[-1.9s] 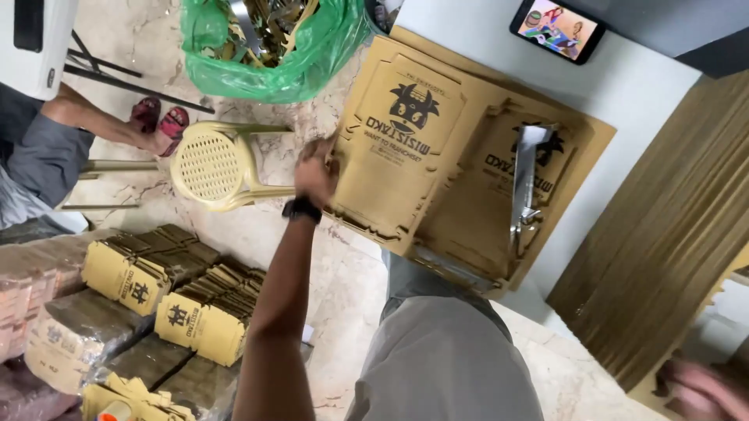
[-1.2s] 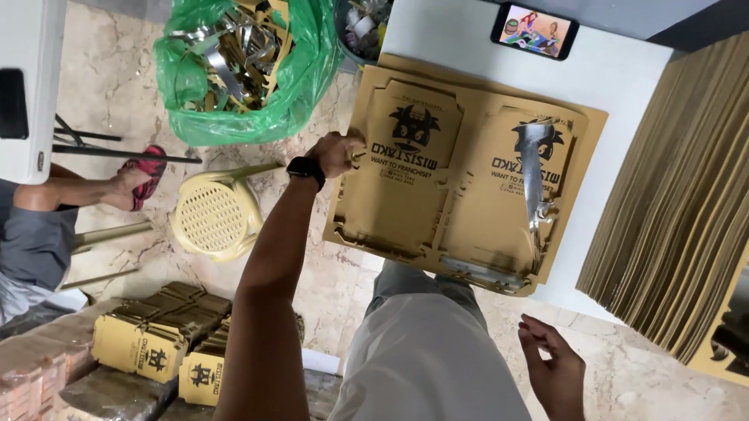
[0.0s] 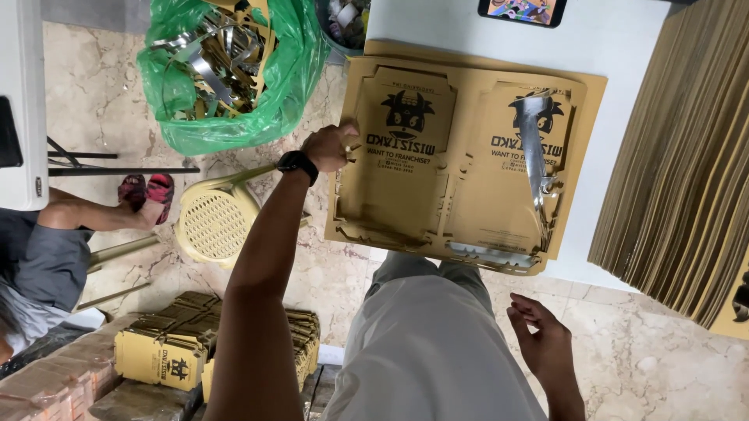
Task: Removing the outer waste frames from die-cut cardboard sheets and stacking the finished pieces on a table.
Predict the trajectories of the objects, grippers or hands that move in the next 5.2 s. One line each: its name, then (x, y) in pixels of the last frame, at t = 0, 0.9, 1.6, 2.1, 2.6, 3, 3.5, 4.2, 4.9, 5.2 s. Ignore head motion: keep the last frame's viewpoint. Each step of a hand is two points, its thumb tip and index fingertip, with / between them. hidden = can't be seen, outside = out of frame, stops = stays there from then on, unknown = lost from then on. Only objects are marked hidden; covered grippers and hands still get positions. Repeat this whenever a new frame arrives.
bunch of cardboard waste frames: (452, 166) (454, 165) (449, 158) (492, 139) (494, 165) (515, 188) (509, 203) (454, 202) (455, 195) (461, 200)
shiny silver strip: (535, 150) (535, 150) (526, 143) (521, 141) hidden hidden hidden hidden hidden hidden
left hand: (339, 163)/(357, 136) (345, 153)/(358, 136) (345, 112)/(362, 95) (465, 144)/(485, 139) (422, 163)/(448, 150) (360, 143)/(410, 121) (328, 197)/(350, 156) (347, 199)/(357, 172) (342, 192)/(357, 170) (345, 180)/(361, 170)
right hand: (511, 311)/(513, 298) (506, 296)/(507, 284) (519, 187)/(572, 162) (521, 194)/(562, 165) (561, 200)/(602, 173) (684, 222)/(694, 186) (678, 259)/(674, 224) (560, 245)/(559, 204) (568, 236)/(571, 209) (595, 245)/(588, 210)

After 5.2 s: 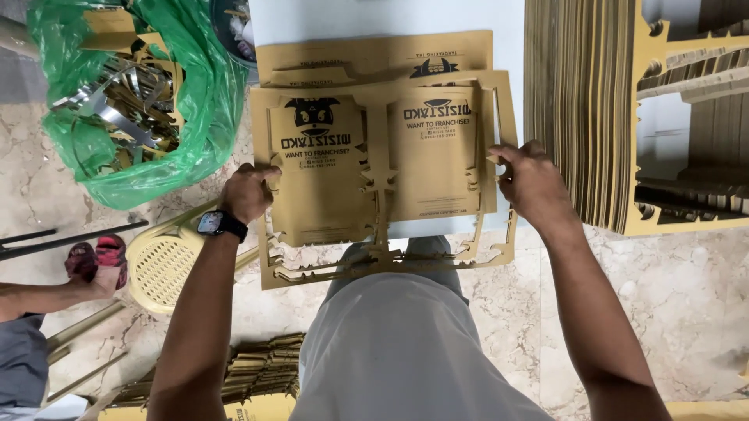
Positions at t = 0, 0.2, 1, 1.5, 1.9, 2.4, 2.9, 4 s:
left hand: (268, 188)/(283, 175) (269, 187)/(284, 173) (271, 187)/(283, 171) (268, 181)/(281, 169) (264, 194)/(276, 165) (249, 196)/(268, 161) (219, 183)/(244, 153) (270, 179)/(280, 162)
right hand: (507, 186)/(493, 155) (477, 186)/(475, 163) (494, 174)/(482, 150) (469, 204)/(469, 173) (479, 199)/(476, 170) (515, 200)/(501, 170) (529, 201)/(519, 169) (485, 203)/(481, 179)

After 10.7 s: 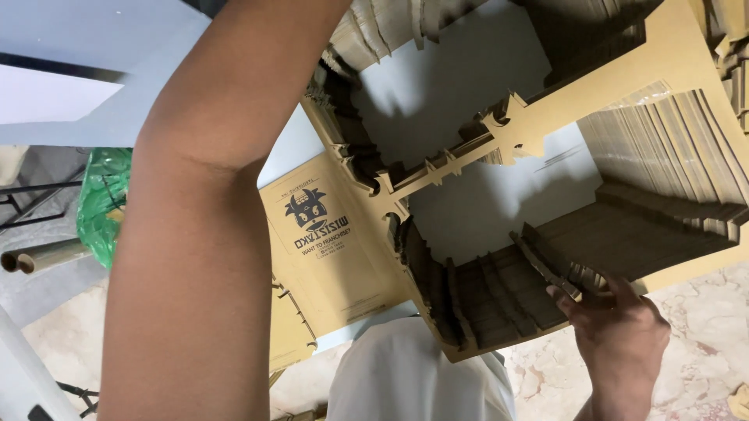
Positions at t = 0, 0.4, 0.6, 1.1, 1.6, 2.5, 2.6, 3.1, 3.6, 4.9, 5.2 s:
bunch of cardboard waste frames: (515, 131) (520, 133) (522, 153) (517, 165) (517, 166) (520, 154) (526, 154) (512, 156) (517, 149) (521, 147) (529, 131)
right hand: (553, 292)/(594, 290) (557, 292)/(596, 289) (562, 298)/(598, 293) (559, 304)/(602, 290) (559, 304)/(602, 288) (595, 323)/(691, 265) (601, 280)/(685, 229) (495, 139)/(531, 79) (515, 120)/(519, 106) (730, 29)/outside (633, 60)/(697, 8)

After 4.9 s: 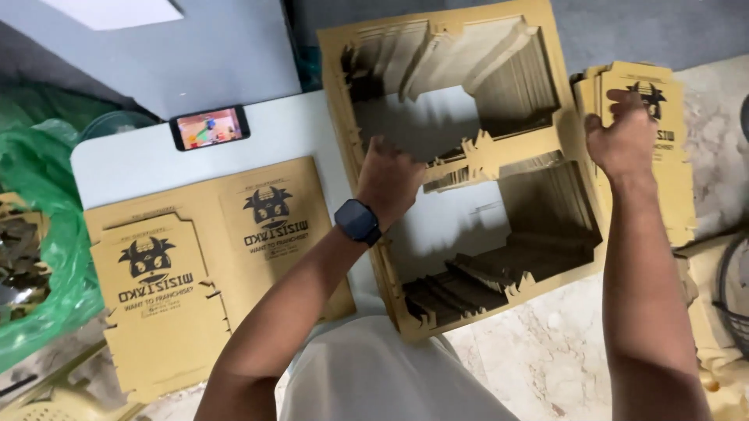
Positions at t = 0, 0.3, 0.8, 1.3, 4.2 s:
bunch of cardboard waste frames: (480, 158) (479, 158) (485, 152) (480, 156) (497, 153)
left hand: (399, 179)/(411, 181) (409, 178)/(412, 179) (409, 182)/(410, 177) (412, 176)/(410, 176) (426, 170)/(431, 180)
right hand: (589, 119)/(606, 99) (539, 131)/(570, 113) (549, 116)/(565, 98) (546, 121)/(565, 107) (555, 134)/(548, 129)

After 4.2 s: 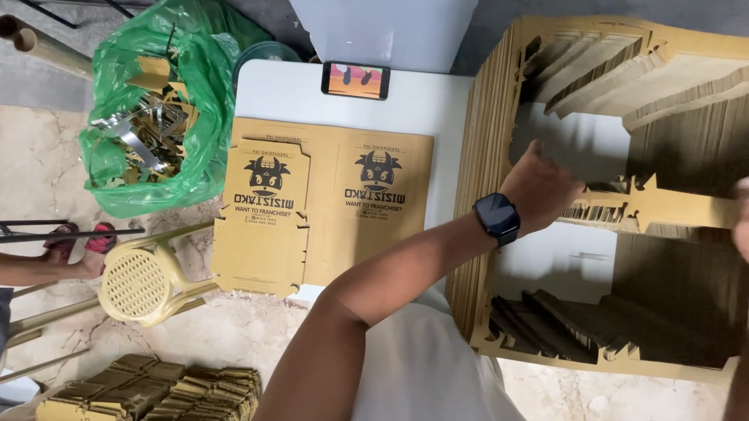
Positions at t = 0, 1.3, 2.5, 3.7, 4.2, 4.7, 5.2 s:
left hand: (554, 189)/(556, 201) (542, 185)/(547, 196) (531, 186)/(535, 200) (499, 178)/(479, 193) (501, 190)/(483, 200) (502, 197)/(525, 138) (514, 121)/(524, 97)
right hand: (717, 206)/(710, 198) (660, 229)/(664, 184) (651, 226)/(653, 196) (650, 227)/(647, 189) stops

